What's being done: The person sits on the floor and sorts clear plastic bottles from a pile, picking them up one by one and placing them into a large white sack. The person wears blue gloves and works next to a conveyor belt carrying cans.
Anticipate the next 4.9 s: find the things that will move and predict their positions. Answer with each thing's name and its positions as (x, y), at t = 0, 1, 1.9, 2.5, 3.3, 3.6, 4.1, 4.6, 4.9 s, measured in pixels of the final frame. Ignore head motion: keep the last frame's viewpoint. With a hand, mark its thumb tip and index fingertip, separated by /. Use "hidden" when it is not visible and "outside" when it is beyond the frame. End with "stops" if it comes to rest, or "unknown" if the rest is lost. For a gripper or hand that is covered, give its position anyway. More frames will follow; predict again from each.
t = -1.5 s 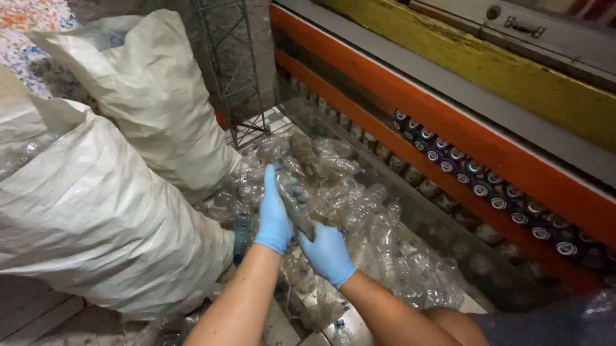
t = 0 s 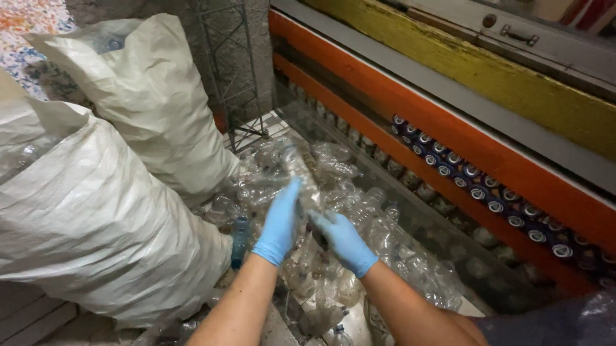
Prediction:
small clear plastic bottle: (301, 179) (315, 177) (316, 175) (316, 176) (292, 196) (302, 201) (314, 210) (322, 216) (333, 219)
left hand: (303, 171)/(309, 182) (344, 203)/(336, 206) (351, 211)/(345, 214) (346, 210)/(339, 209) (288, 175)/(285, 179) (313, 180)/(311, 177) (335, 206)/(327, 193) (334, 222)/(336, 200) (344, 237)/(345, 200)
right hand: (306, 208)/(309, 224) (308, 231)/(305, 225) (313, 217)/(305, 220) (316, 221)/(305, 221) (297, 233)/(297, 241) (307, 218)/(305, 230) (312, 225)/(308, 235) (316, 218)/(304, 224) (321, 226)/(313, 231)

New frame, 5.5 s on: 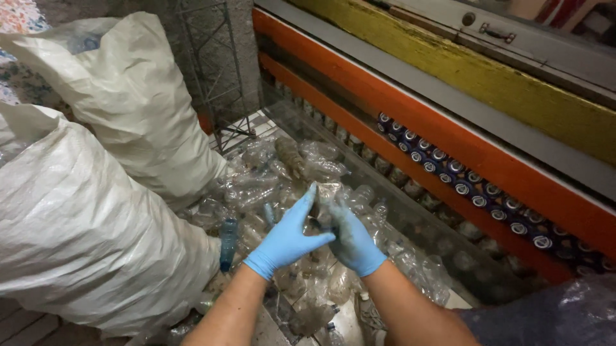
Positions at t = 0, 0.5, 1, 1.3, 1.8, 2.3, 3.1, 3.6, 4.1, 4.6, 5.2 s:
small clear plastic bottle: (324, 204) (318, 203) (314, 211) (312, 208) (312, 209) (307, 204) (318, 204) (307, 194) (304, 191) (299, 195) (298, 201)
left hand: (335, 238)/(317, 186) (320, 196)/(317, 187) (309, 202)/(313, 203) (309, 195)/(312, 193) (305, 193)/(311, 191) (301, 183)/(305, 181) (324, 203)/(320, 200) (310, 185)/(316, 183) (304, 189)/(306, 185) (308, 190)/(305, 183) (314, 194)/(313, 194)
right hand: (320, 212)/(308, 215) (302, 209)/(312, 209) (300, 220)/(305, 205) (295, 218)/(307, 210) (300, 218)/(308, 206) (308, 206)/(305, 206) (322, 199)/(313, 201) (309, 202)/(304, 218) (298, 202)/(289, 201) (299, 208)/(299, 215) (301, 221)/(307, 230)

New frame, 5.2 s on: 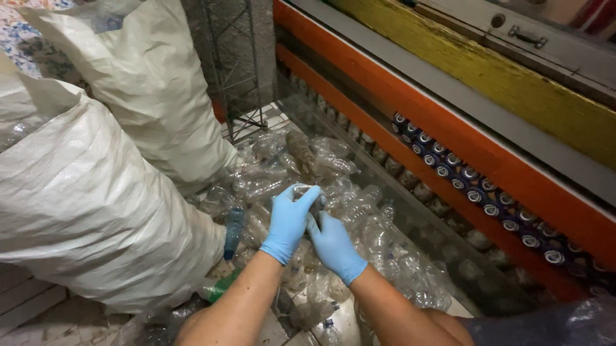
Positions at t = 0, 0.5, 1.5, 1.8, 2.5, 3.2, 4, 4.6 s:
small clear plastic bottle: (305, 195) (307, 192) (190, 207) (173, 299) (186, 315) hidden hidden hidden
large clear plastic bottle with blue neck ring: hidden hidden hidden hidden hidden hidden (294, 238) (300, 212)
left hand: (322, 189)/(321, 190) (321, 186)/(317, 187) (196, 204)/(189, 196) (179, 292)/(180, 288) (199, 323)/(172, 314) (260, 223)/(252, 219) (291, 248)/(286, 247) (275, 202)/(300, 184)
right hand: (307, 215)/(312, 225) (303, 209)/(307, 220) (305, 244)/(312, 238) (313, 260)/(312, 246) (307, 244)/(313, 242) (342, 217)/(348, 215) (343, 225)/(353, 221) (305, 210)/(296, 218)

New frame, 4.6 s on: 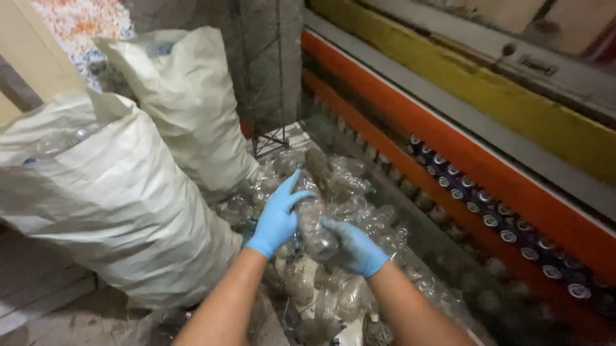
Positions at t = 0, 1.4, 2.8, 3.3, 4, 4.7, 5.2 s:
large clear plastic bottle with blue neck ring: (313, 219) (327, 181) (317, 189) (327, 177) (290, 189) (300, 191) (290, 200)
left hand: (291, 208)/(315, 193) (323, 211)/(331, 210) (317, 207)/(319, 213) (311, 197)/(327, 195) (295, 191)/(312, 199) (309, 191)/(310, 187) (298, 184)/(294, 181)
right hand: (318, 216)/(309, 224) (323, 215)/(322, 214) (322, 209)/(320, 222) (331, 195)/(324, 218) (297, 225)/(309, 236) (316, 221)/(313, 234) (302, 233)/(303, 243)

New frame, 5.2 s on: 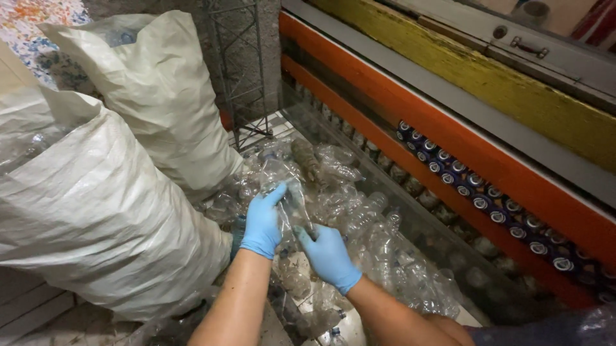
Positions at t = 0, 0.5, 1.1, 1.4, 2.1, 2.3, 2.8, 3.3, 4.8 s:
large clear plastic bottle with blue neck ring: (286, 199) (285, 207) (317, 221) (322, 223) (324, 226) (324, 223) (316, 210) (315, 203) (304, 197)
left hand: (294, 182)/(289, 179) (276, 174)/(273, 182) (326, 200)/(312, 199) (321, 202)/(320, 203) (325, 204)/(323, 202) (322, 202)/(322, 202) (317, 190)/(314, 194) (311, 197)/(313, 194) (319, 194)/(321, 196)
right hand: (300, 233)/(302, 242) (294, 234)/(304, 252) (320, 210)/(320, 208) (321, 208)/(322, 211) (327, 200)/(326, 201) (325, 199)/(325, 209) (325, 210)/(320, 215) (325, 208)/(324, 213) (308, 230)/(306, 238)

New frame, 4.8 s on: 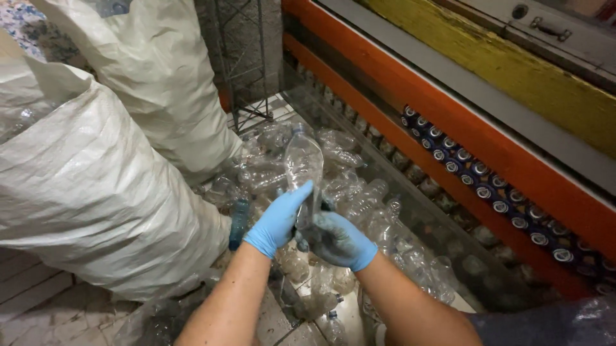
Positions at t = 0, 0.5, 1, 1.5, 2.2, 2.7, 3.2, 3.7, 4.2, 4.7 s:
large clear plastic bottle with blue neck ring: (305, 183) (302, 186) (282, 202) (278, 204) (288, 204) (279, 208) (289, 205) (293, 206) (296, 192) (306, 190)
left hand: (320, 180)/(322, 181) (295, 164)/(288, 173) (281, 162)/(272, 172) (254, 152)/(271, 175) (260, 156)/(286, 179) (231, 154)/(265, 174) (237, 153)/(271, 173) (268, 171)/(294, 201) (276, 154)/(297, 167) (316, 169)/(309, 160)
right hand: (308, 216)/(306, 224) (291, 215)/(301, 223) (280, 237)/(286, 238) (288, 243)/(300, 235) (297, 241)/(303, 220) (294, 245)/(303, 221) (301, 236)/(312, 218) (302, 241)/(306, 235) (295, 221)/(306, 208) (304, 204)/(299, 206)

